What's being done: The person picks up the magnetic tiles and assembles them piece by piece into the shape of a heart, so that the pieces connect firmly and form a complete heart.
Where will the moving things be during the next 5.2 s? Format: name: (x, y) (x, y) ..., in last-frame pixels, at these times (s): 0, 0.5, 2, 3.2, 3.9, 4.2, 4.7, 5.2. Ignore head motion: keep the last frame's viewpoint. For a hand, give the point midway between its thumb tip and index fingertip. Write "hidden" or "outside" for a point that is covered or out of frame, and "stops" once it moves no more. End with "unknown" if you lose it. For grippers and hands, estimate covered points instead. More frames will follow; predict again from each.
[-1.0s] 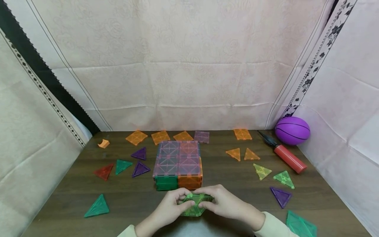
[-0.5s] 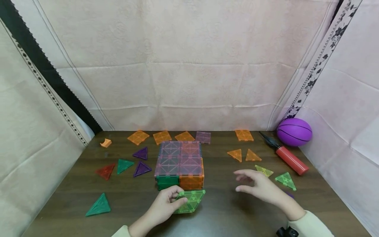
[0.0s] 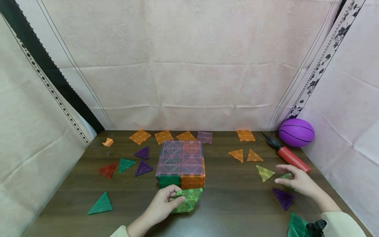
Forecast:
light green triangle tile: (286, 177) (287, 180) (245, 177) (207, 196) (201, 197) (201, 198) stops
left hand: (184, 198) (182, 197) (185, 196) (188, 200) (184, 199) (183, 200) (184, 199) (163, 195)
right hand: (274, 173) (281, 177) (238, 176) (203, 199) (196, 199) (195, 200) (195, 200) (230, 193)

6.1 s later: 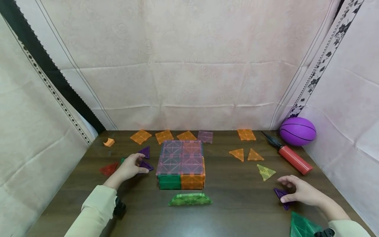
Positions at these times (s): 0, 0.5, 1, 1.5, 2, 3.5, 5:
purple triangle tile: (146, 167) (146, 166) (146, 165) (146, 167) (140, 168) (186, 207) (197, 208)
purple triangle tile: (282, 197) (283, 196) (282, 194) (281, 191) (274, 192) (198, 210) (208, 216)
left hand: (146, 163) (147, 164) (147, 164) (147, 165) (141, 166) (192, 202) (146, 145)
right hand: (278, 190) (278, 195) (276, 196) (274, 194) (264, 188) (197, 208) (207, 209)

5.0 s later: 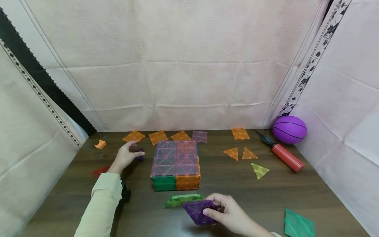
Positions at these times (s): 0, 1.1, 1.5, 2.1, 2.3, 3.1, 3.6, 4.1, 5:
purple triangle tile: (194, 209) (193, 209) (195, 206) (194, 203) (193, 203) (188, 212) (189, 224) stops
purple triangle tile: (205, 217) (206, 216) (207, 214) (205, 210) (204, 210) (199, 215) (201, 225) stops
purple triangle tile: (140, 154) (137, 153) (131, 151) (156, 195) (167, 204) (176, 216) (175, 225) stops
left hand: (139, 146) (137, 149) (130, 147) (155, 192) (166, 202) (178, 216) (179, 229) stops
right hand: (203, 210) (203, 209) (205, 207) (203, 204) (202, 205) (197, 214) (195, 226) (223, 216) (290, 222)

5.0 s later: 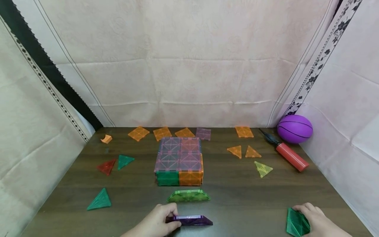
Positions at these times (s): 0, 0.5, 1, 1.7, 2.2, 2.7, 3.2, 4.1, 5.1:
dark green square tile: (299, 223) (266, 210) (217, 202) (211, 207) stops
orange square tile: (245, 132) (245, 132) (245, 132) (245, 132) (245, 132) (245, 132) (245, 132) (242, 131) (231, 135)
left hand: (178, 224) (179, 222) (180, 221) (181, 215) (182, 192) (185, 196) (184, 196) (181, 197) (181, 198)
right hand: (292, 222) (258, 210) (213, 203) (206, 208) (205, 208) (204, 207) (210, 197) (237, 132) (231, 136)

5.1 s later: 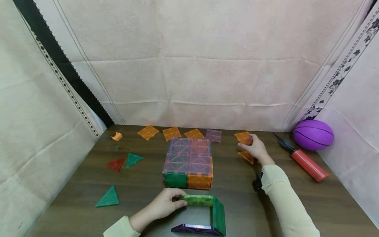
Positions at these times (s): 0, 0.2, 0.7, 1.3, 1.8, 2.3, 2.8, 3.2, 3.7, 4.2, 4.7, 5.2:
joined pair of light green triangle tiles: (194, 200) (193, 200) (194, 200) (193, 201) (194, 200) (185, 196) (185, 196) (183, 197) (182, 202) stops
orange square tile: (243, 138) (244, 138) (244, 138) (239, 135) (220, 169) (200, 208) (200, 212) (199, 213) (199, 213) (200, 214) stops
orange square tile: (148, 132) (148, 132) (148, 132) (148, 132) (148, 132) (148, 132) (148, 132) (148, 132) (148, 132) (149, 132) (150, 137) (152, 142)
left hand: (188, 202) (188, 202) (188, 203) (188, 203) (188, 201) (189, 201) (189, 201) (184, 199) (158, 158) (152, 136) (151, 142) (150, 142)
right hand: (243, 139) (245, 137) (245, 138) (240, 136) (223, 172) (203, 208) (203, 210) (205, 211) stops

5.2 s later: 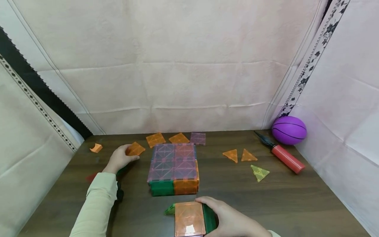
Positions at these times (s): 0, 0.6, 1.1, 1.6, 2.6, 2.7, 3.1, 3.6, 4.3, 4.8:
joined pair of light green triangle tiles: (171, 209) (171, 210) (171, 209) (173, 208) hidden hidden hidden (180, 198) (177, 206) (172, 207)
dark green square tile: (210, 219) (210, 218) (211, 218) (211, 218) (212, 219) (212, 219) (210, 218) (207, 216) (205, 218) (198, 211)
orange square tile: (190, 219) (190, 218) (190, 219) (190, 219) (191, 219) (191, 219) (189, 219) (185, 218) (184, 231) (177, 228)
orange square tile: (135, 149) (134, 145) (137, 168) (163, 216) (169, 222) (169, 221) (166, 221) (163, 220) (162, 222) (156, 214)
left hand: (134, 150) (131, 146) (138, 168) (165, 217) (171, 220) (171, 220) (171, 219) (167, 217) (164, 212) (161, 209)
right hand: (196, 215) (196, 215) (197, 216) (197, 216) (204, 216) (204, 217) (201, 217) (198, 214) (197, 214) (191, 207)

